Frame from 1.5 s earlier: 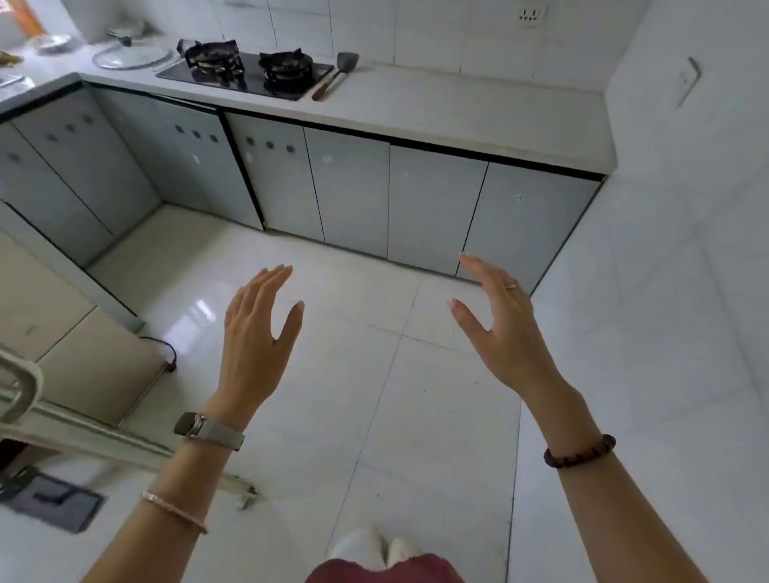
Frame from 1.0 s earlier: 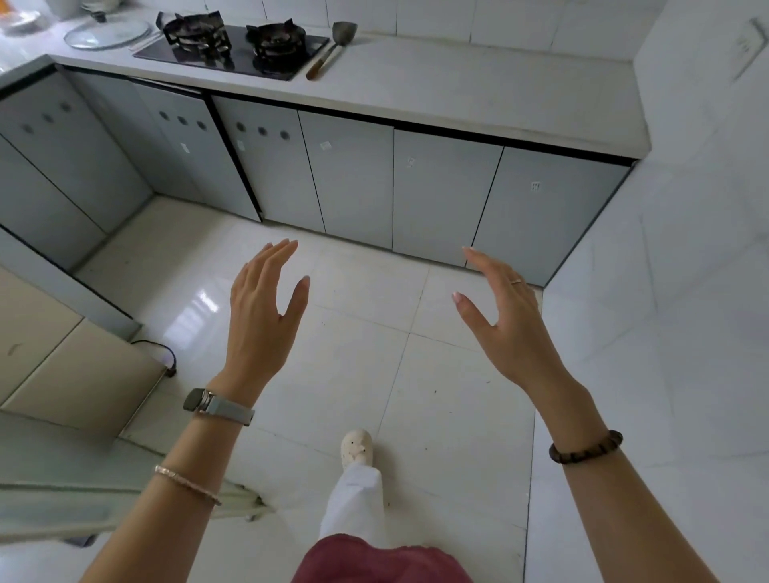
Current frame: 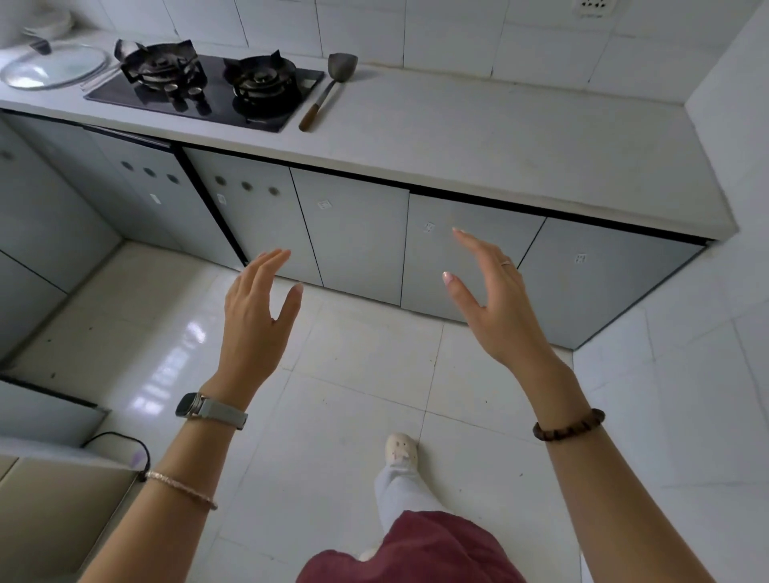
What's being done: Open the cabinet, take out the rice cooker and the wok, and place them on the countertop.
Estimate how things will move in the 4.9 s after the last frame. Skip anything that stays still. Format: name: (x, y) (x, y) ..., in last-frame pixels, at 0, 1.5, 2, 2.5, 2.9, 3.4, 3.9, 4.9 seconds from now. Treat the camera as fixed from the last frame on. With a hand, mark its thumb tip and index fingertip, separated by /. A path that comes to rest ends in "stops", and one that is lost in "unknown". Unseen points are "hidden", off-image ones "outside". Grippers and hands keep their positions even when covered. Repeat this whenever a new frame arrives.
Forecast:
grey cabinet door with black frame: (463, 262) (463, 262) (466, 261) (469, 269) (480, 287) (504, 307) (518, 323) (531, 337)
left hand: (297, 286)/(286, 255) (367, 140)/(368, 129) (368, 158)/(369, 147) (373, 159)/(377, 150) (400, 186)/(406, 178) (457, 248)/(459, 242) (487, 254)/(488, 244) (381, 187)/(389, 191)
right hand: (450, 273)/(457, 231) (442, 186)/(429, 183) (439, 190)/(427, 189) (438, 207)/(427, 208) (453, 244)/(440, 241) (535, 296)/(511, 300) (577, 298)/(555, 306) (444, 152)/(454, 143)

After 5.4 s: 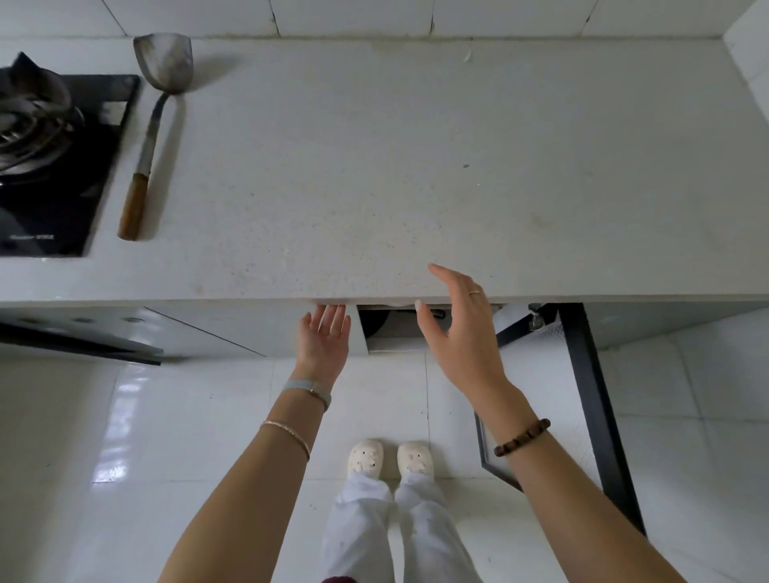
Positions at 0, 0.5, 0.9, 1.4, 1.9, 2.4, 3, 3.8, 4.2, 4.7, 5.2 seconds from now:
grey cabinet door with black frame: (279, 329) (280, 334) (239, 354) (213, 386) (180, 400) (175, 399) stops
left hand: (312, 315)/(330, 302) (304, 330)/(327, 321) (257, 410)/(287, 410) (154, 493)/(191, 492) (20, 525)/(75, 525) outside/(52, 526) outside/(10, 545) (292, 389)/(306, 375) (325, 322)/(336, 312) (337, 275)/(341, 268) (346, 250)/(352, 259)
right hand: (421, 300)/(431, 267) (432, 321)/(436, 283) (343, 387)/(336, 350) (192, 455)/(184, 412) (40, 521)/(33, 477) outside (151, 516)/(153, 471) (411, 382)/(413, 361) (425, 327)/(428, 313) (454, 276)/(451, 269) (446, 252)/(444, 253)

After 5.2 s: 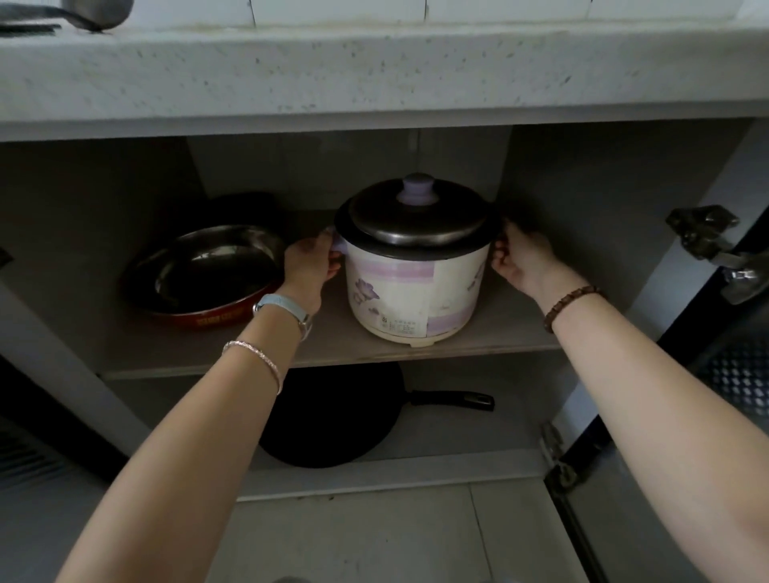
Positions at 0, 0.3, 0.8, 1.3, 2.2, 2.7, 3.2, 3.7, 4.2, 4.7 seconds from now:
white and purple rice cooker: (416, 261) (416, 265) (398, 291) (356, 424) outside outside outside (203, 20) (195, 32) (195, 32)
left hand: (328, 228)/(338, 240) (319, 240)/(329, 244) (271, 292)/(285, 303) outside unknown
right hand: (499, 223)/(493, 227) (503, 226)/(497, 230) (505, 235)/(488, 247) (600, 315)/(559, 348) unknown

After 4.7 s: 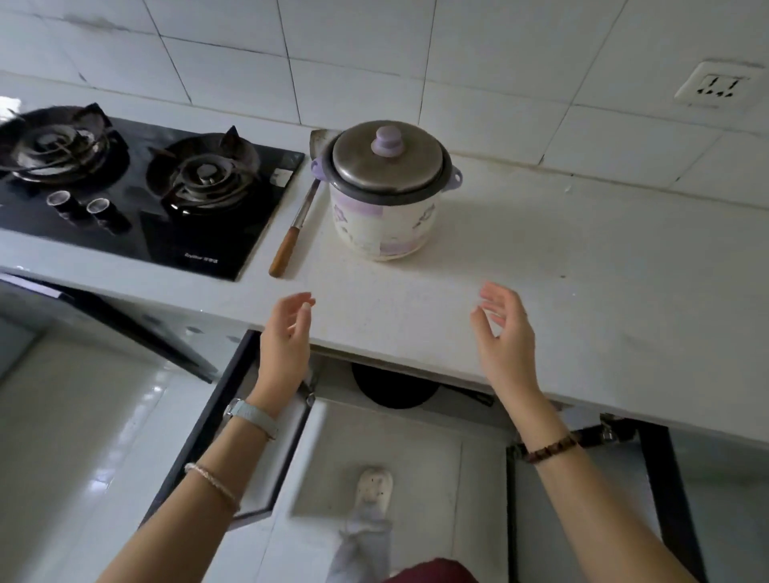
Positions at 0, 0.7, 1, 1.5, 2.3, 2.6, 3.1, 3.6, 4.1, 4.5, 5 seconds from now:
black wok with long handle: (394, 385) (394, 385) (394, 385) (394, 385) (392, 367) (394, 367) (395, 372) (395, 397) (397, 412) (385, 445) (361, 526)
left hand: (307, 305)/(312, 296) (357, 441)/(365, 431) (375, 428)/(382, 422) (401, 412)/(409, 408) (394, 427)/(401, 424) (389, 433)/(396, 428) (396, 437)/(403, 437) (422, 442)/(430, 446) (434, 460)/(437, 469) (436, 503)/(438, 515) outside
right hand: (477, 308)/(483, 286) (492, 455)/(494, 433) (460, 442)/(463, 427) (450, 419)/(455, 407) (457, 404)/(465, 393) (430, 422)/(432, 418) (411, 429)/(414, 430) (414, 458)/(413, 455) (422, 475)/(425, 480) (423, 525)/(426, 522) outside

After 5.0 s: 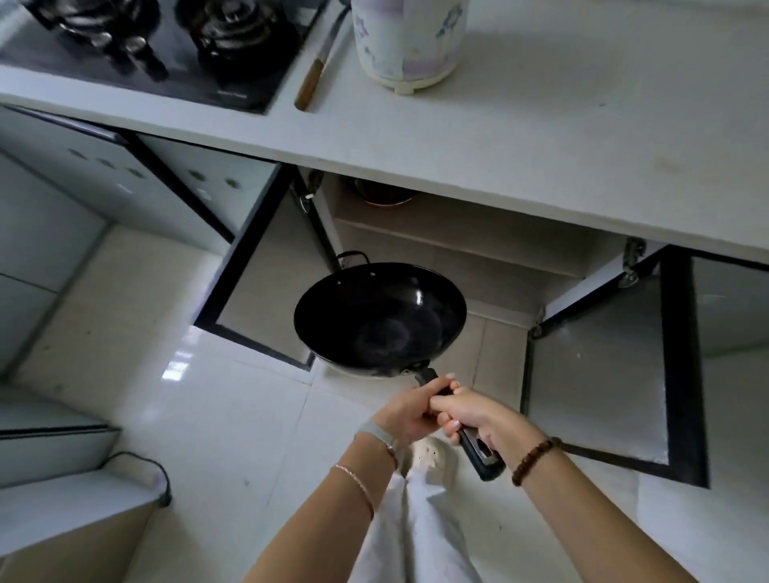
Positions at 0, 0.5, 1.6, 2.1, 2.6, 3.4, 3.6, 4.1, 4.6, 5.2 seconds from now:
black wok with long handle: (380, 317) (360, 335) (633, 102) (649, 41) outside (609, 21) (608, 24) (603, 31) stops
left hand: (450, 380)/(452, 392) (447, 432)/(449, 455) (707, 259)/(699, 279) (695, 163)/(695, 173) (674, 97)/(674, 106) (652, 115)/(649, 132) (662, 122)/(656, 138) (719, 125)/(715, 141) (720, 128)/(716, 144) (666, 214)/(665, 198)
right hand: (431, 405)/(434, 390) (423, 470)/(425, 435) (638, 280)/(637, 284) (656, 173)/(655, 172) (639, 109)/(641, 106) (629, 131)/(620, 135) (640, 138)/(641, 136) (720, 139)/(735, 132) (733, 141)/(751, 126) outside

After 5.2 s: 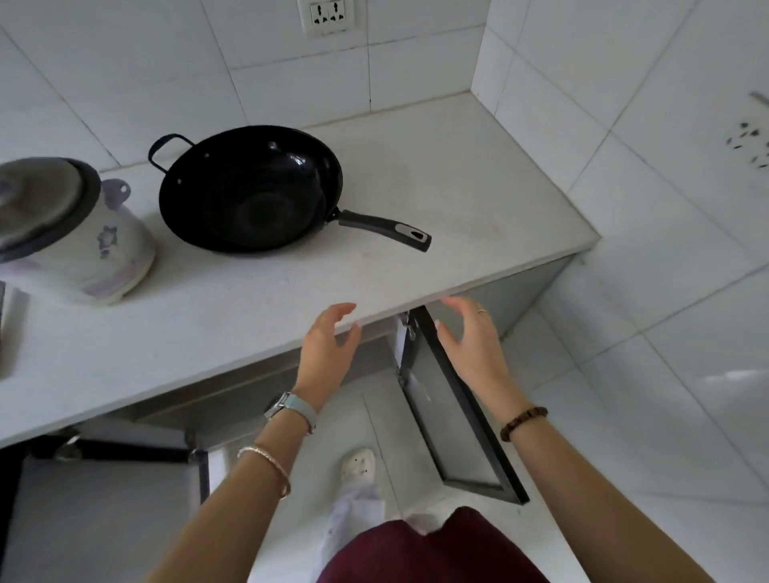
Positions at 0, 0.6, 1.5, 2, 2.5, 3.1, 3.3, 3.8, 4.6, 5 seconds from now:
grey cabinet door with black frame: (454, 415) (447, 403) (404, 396) (362, 372) (361, 359) stops
grey cabinet door with black frame: (102, 517) (102, 517) (102, 517) (102, 517) (102, 517) (102, 517) (102, 517) (109, 525) (130, 510) (161, 486)
left hand: (357, 324)/(353, 308) (366, 446)/(360, 422) (284, 471)/(281, 452) (185, 462)/(183, 441) (171, 461)/(167, 441) (146, 501)/(142, 483) (90, 541)/(93, 523) outside outside outside
right hand: (439, 322)/(443, 300) (507, 428)/(502, 444) (416, 439)/(402, 454) (315, 383)/(302, 396) (287, 359)/(282, 362) (227, 368)/(233, 343) (172, 401)/(169, 364) outside outside (14, 555)/outside

